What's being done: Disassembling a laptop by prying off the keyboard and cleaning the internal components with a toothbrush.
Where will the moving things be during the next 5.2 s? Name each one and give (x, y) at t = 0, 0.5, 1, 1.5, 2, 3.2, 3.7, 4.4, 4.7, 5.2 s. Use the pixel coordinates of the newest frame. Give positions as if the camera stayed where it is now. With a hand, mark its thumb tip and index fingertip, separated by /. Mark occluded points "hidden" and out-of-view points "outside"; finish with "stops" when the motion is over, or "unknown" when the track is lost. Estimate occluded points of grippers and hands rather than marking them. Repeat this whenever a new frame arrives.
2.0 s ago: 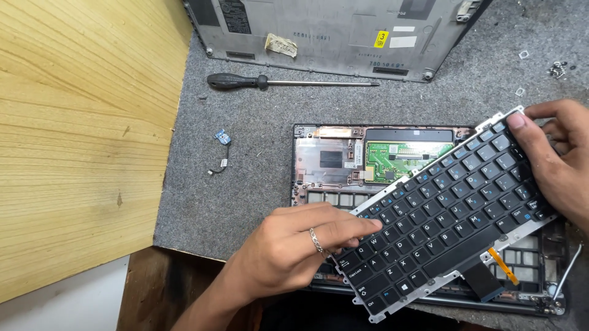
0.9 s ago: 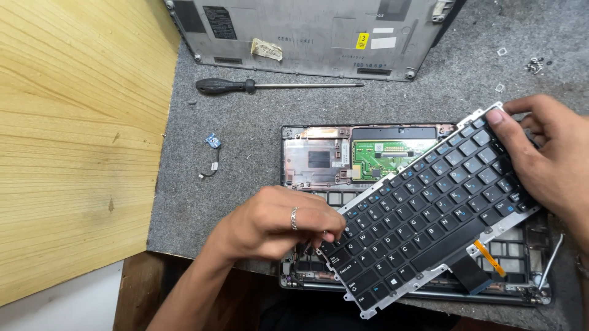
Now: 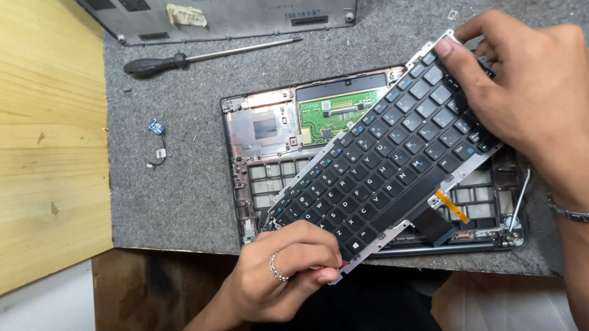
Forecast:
black laptop keyboard: (382, 164) (394, 157) (403, 163) (400, 166) (396, 167) (389, 170) (382, 174) stops
thin red double-ended screwdriver bit: (331, 266) (296, 240) (299, 224) hidden hidden hidden (445, 80) (451, 93) (456, 90) (454, 97)
left hand: (334, 271)/(334, 264) (294, 243)/(297, 234) (310, 223)/(310, 217) (325, 227)/(324, 218) (338, 241)/(337, 234) (361, 192)/(367, 188) (458, 91)/(462, 83) (464, 102)/(468, 94) (466, 101)/(469, 93) (478, 114)/(479, 108)
right hand: (442, 42)/(459, 38) (455, 35)/(473, 42) (455, 42)/(471, 48) (452, 44)/(468, 48) (450, 47)/(468, 45) (449, 48)/(465, 49) (450, 50)/(457, 63) (445, 55)/(454, 71) (444, 54)/(454, 72) (441, 58)/(447, 70)

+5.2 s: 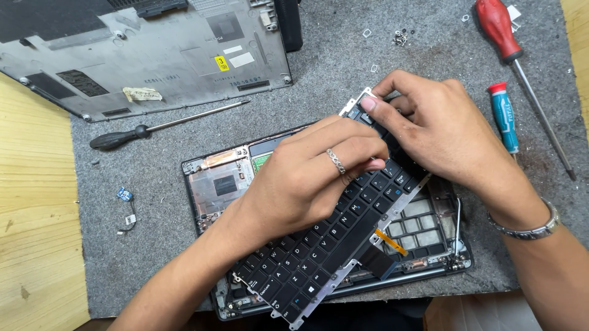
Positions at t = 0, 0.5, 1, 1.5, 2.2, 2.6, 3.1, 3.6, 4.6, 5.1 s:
black laptop keyboard: (332, 214) (331, 213) (331, 213) (334, 211) (335, 206) (332, 208) (337, 201) (300, 116) (241, 132) (298, 170)
thin red double-ended screwdriver bit: (360, 149) (363, 151) (381, 168) (358, 150) (259, 135) (220, 130) stops
orange and white toothbrush: hidden hidden hidden hidden hidden hidden hidden (472, 119) (472, 119) (508, 170)
left hand: (379, 164)/(381, 158) (363, 150)/(378, 165) (390, 170)/(391, 165) (366, 154)/(381, 164) (238, 123)/(253, 103) (236, 162)/(249, 146) (278, 198)/(283, 212) (218, 141)/(243, 151) (158, 130)/(184, 132) (247, 149)/(265, 160)
right hand: (365, 104)/(374, 112) (364, 107)/(374, 115) (363, 108)/(373, 115) (364, 107)/(376, 114) (367, 104)/(375, 103) (378, 93)/(384, 110) (417, 64)/(411, 97) (391, 111)/(370, 135) (475, 96)/(495, 114) (531, 207)/(546, 201)

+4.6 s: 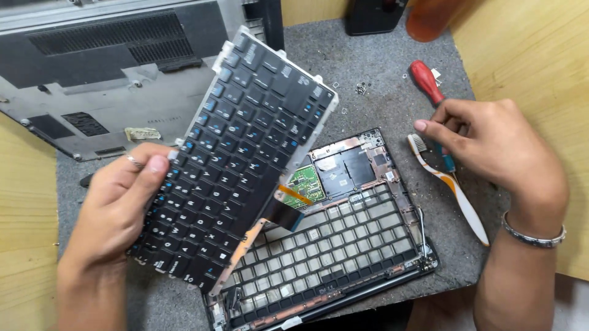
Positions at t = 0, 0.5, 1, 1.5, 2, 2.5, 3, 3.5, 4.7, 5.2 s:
black laptop keyboard: (235, 161) (287, 191) (290, 201) stops
orange and white toothbrush: (453, 187) (453, 181) (322, 273) (345, 258) (369, 235) (334, 280) (421, 205) (346, 290) (369, 294) (417, 231)
left hand: (160, 161)/(182, 163) (241, 175)/(256, 185) (249, 181)/(260, 191) (250, 183)/(262, 192) (250, 182)/(261, 192) (245, 182)/(259, 191) (248, 184)/(262, 191) (240, 181)/(257, 188) (237, 179)/(250, 188) (245, 182)/(257, 190)
right hand: (418, 127)/(433, 140) (471, 211)/(481, 206) (352, 287)/(342, 267) (390, 276)/(369, 255) (397, 258)/(391, 237) (360, 285)/(352, 270) (450, 226)/(448, 211) (374, 294)/(364, 280) (398, 296)/(388, 285) (442, 251)/(440, 236)

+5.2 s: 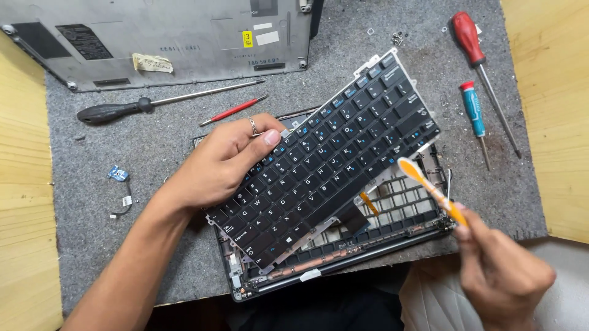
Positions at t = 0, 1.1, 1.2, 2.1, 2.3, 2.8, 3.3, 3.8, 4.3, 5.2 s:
black laptop keyboard: (324, 161) (327, 182) (324, 186) (329, 188) (328, 187) (327, 183) (329, 180) (330, 181) (331, 174) (327, 170)
orange and white toothbrush: (445, 202) (545, 173) (580, 185) (538, 142) (544, 142) (503, 153) (485, 164) (484, 170) (476, 174) (476, 189)
left hand: (277, 137)/(287, 148) (278, 150)/(290, 163) (279, 153)/(290, 167) (279, 156)/(291, 172) (280, 158)/(292, 173) (280, 155)/(292, 165) (280, 153)/(293, 165) (280, 155)/(293, 167) (278, 151)/(289, 164) (281, 145)/(294, 156)
right hand: (465, 223)/(465, 209) (527, 206)/(507, 219) (489, 206)/(506, 214) (441, 197)/(485, 193) (443, 196)/(489, 194) (424, 206)/(459, 187) (403, 210)/(445, 194) (403, 207)/(446, 196) (384, 214)/(435, 200) (444, 231)/(435, 229)

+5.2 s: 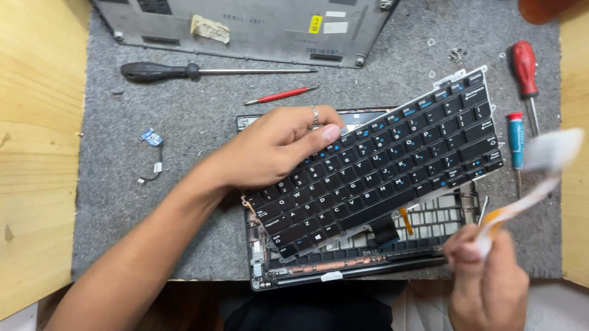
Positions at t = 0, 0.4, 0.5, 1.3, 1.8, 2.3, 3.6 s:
black laptop keyboard: (375, 165) (370, 153) (371, 153) (385, 132) (381, 133) (384, 120) (376, 177)
orange and white toothbrush: (509, 210) (367, 258) (438, 211) (356, 238) (379, 212) (335, 221) (432, 184)
left hand: (336, 132)/(341, 147) (334, 117)/(334, 135) (332, 114)/(332, 133) (338, 113)/(345, 127) (339, 113)/(345, 125) (332, 109)/(338, 122) (345, 143)/(354, 152)
right hand: (471, 246)/(458, 243) (400, 270)/(395, 251) (454, 233)/(462, 226) (377, 260)/(374, 233) (404, 235)/(394, 215) (368, 236)/(361, 217) (448, 215)/(458, 190)

